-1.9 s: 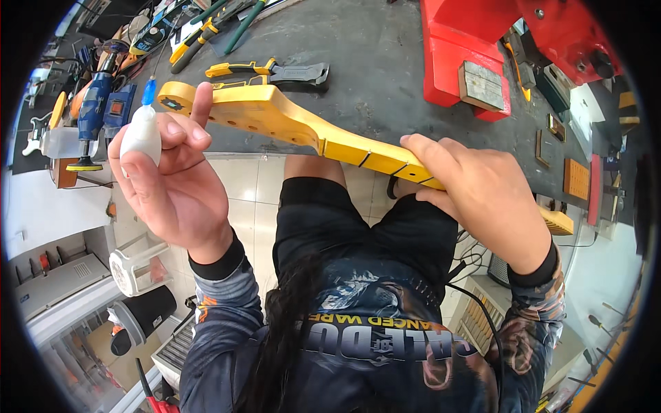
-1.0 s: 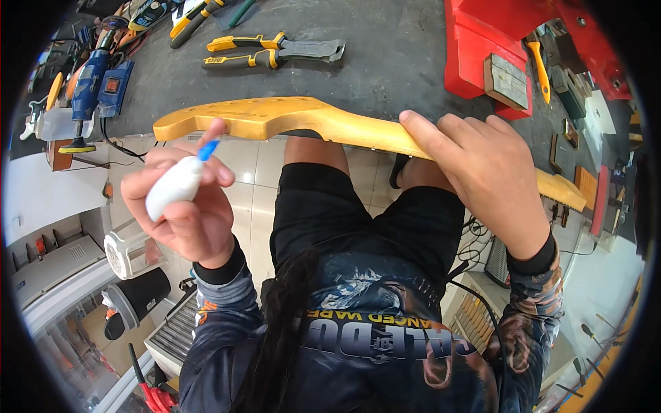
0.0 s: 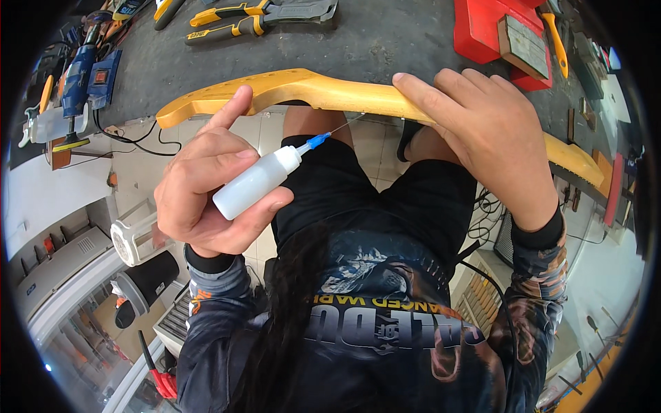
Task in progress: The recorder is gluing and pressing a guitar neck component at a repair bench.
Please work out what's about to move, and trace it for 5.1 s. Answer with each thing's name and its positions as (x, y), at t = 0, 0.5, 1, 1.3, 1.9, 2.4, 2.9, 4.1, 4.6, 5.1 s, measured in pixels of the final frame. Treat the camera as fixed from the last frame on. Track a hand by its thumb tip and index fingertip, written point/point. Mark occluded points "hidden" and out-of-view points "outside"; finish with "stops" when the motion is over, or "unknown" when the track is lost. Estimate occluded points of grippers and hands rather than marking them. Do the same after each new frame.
white glue bottle with blue needle tip: (257, 182) (255, 178) (256, 178) (255, 177) (253, 177) (253, 176) (254, 176) (253, 176) (252, 174) (246, 172)
left hand: (293, 191)/(250, 153) (293, 191)/(249, 151) (295, 182)/(251, 147) (294, 185)/(250, 149) (292, 185)/(249, 147) (291, 183)/(249, 150) (292, 181)/(249, 148) (292, 183)/(247, 148) (292, 182)/(247, 147) (276, 183)/(236, 142)

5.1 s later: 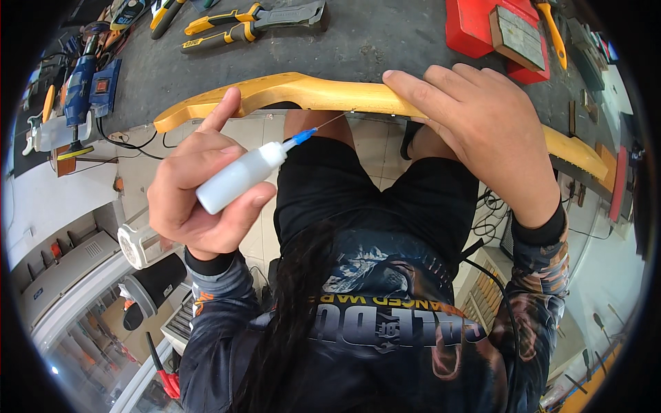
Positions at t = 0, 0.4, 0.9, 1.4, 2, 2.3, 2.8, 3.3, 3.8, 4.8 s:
yellow wooden guitar neck: (377, 98) (377, 94) (399, 104) (486, 100) (531, 93) (536, 56) (543, 61) (555, 63) stops
white glue bottle with blue needle tip: (241, 177) (92, 77) (166, 40) (155, 46) stops
left hand: (268, 187)/(229, 149) (91, 86)/(96, 60) (172, 42)/(165, 38) (129, 35)/(117, 23) (435, 96)/(455, 18) (455, 41)/outside (453, 41)/(456, 2) (455, 40)/(456, 7) (459, 41)/(453, 9) (465, 42)/(450, 8)
right hand: (434, 111)/(394, 73) (435, 110)/(396, 74) (453, 125)/(434, 85) (539, 107)/(528, 123) (563, 95)/(546, 105) (558, 56)/(550, 71) (556, 41)/(545, 45) unknown

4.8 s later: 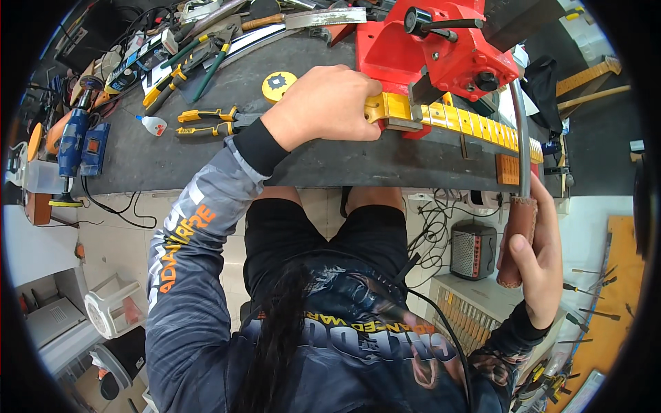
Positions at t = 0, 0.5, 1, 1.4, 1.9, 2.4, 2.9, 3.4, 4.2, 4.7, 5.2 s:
steel press lever with brown leather grip: (523, 201) (497, 192) (474, 171) (469, 164) (467, 163) (461, 163) (459, 162) (456, 161) (456, 163) (458, 164) (452, 146)
black press locking handle: (448, 24) (448, 24) (448, 24) (448, 24) (448, 24) (448, 24) (438, 17) (426, 9) (425, 28) (424, 41) (446, 61)
left hand: (369, 125)/(359, 101) (369, 126)/(362, 101) (366, 127)/(364, 100) (367, 125)/(362, 100) (367, 127)/(364, 97) outside/(440, 2) outside/(457, 9) outside (469, 78)/(465, 68) (440, 129)/(437, 97) (425, 87)/(425, 70)
right hand: (518, 234)/(525, 178) (474, 217)/(489, 177) (446, 179)/(460, 163) (445, 157)/(452, 161) (443, 158)/(451, 160) (437, 159)/(446, 162) (436, 159)/(444, 161) (435, 159)/(442, 159) (434, 161)/(442, 160) (433, 161)/(442, 161) (430, 149)/(439, 145)

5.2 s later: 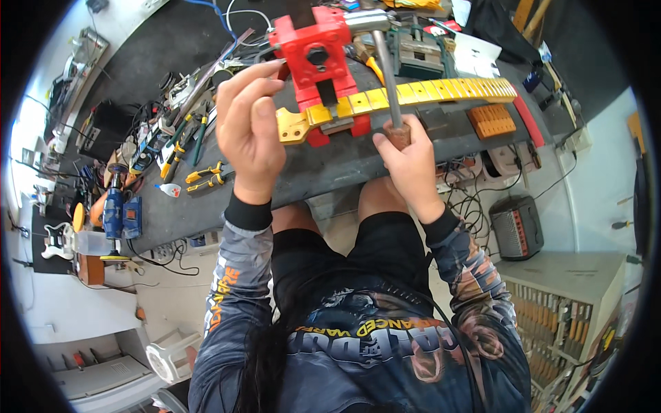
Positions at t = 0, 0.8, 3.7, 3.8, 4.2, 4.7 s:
steel press lever with brown leather grip: (398, 125) (387, 130) (380, 66) (378, 68) (395, 112) (392, 125)
left hand: (268, 98)/(278, 83) outside unknown
right hand: (378, 137)/(388, 130) (387, 138)/(378, 131) (379, 132)/(396, 56) (379, 138)/(395, 60) (384, 171)/(403, 98) (387, 175)/(405, 112)

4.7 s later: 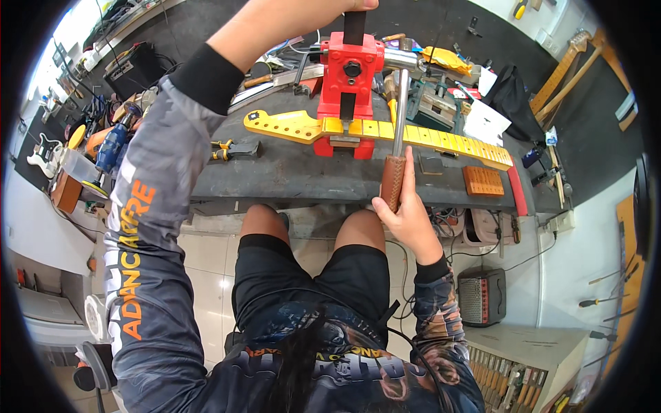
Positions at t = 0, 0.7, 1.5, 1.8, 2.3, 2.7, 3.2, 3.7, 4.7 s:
left hand: (369, 0)/outside (265, 249)/(263, 229) unknown
right hand: (378, 201)/(410, 150) (370, 255)/(384, 229) (362, 255)/(380, 229) (360, 254)/(380, 228) (358, 256)/(376, 232) (367, 246)/(387, 222) (383, 229)/(387, 212) (374, 247)/(389, 224) (366, 243)/(381, 221)

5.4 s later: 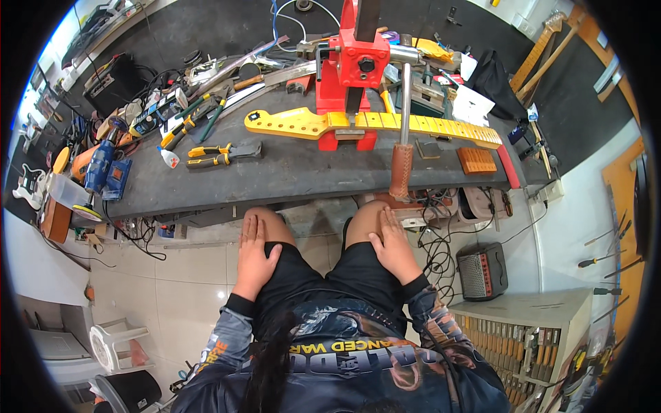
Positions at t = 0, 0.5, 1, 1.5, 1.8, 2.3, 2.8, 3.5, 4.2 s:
left hand: (277, 247)/(261, 219) (270, 244)/(249, 218) (274, 239)/(256, 212) (266, 240)/(252, 216) (278, 242)/(257, 217) (328, 245)/(329, 240) (324, 234)/(326, 234) (329, 239)/(330, 237) (329, 241)/(329, 240)
right hand: (372, 236)/(386, 211) (373, 234)/(388, 212) (381, 229)/(391, 208) (374, 236)/(381, 213) (371, 231)/(381, 207) (324, 237)/(314, 227) (314, 224)/(311, 227) (313, 229)/(310, 230) (317, 230)/(315, 229)

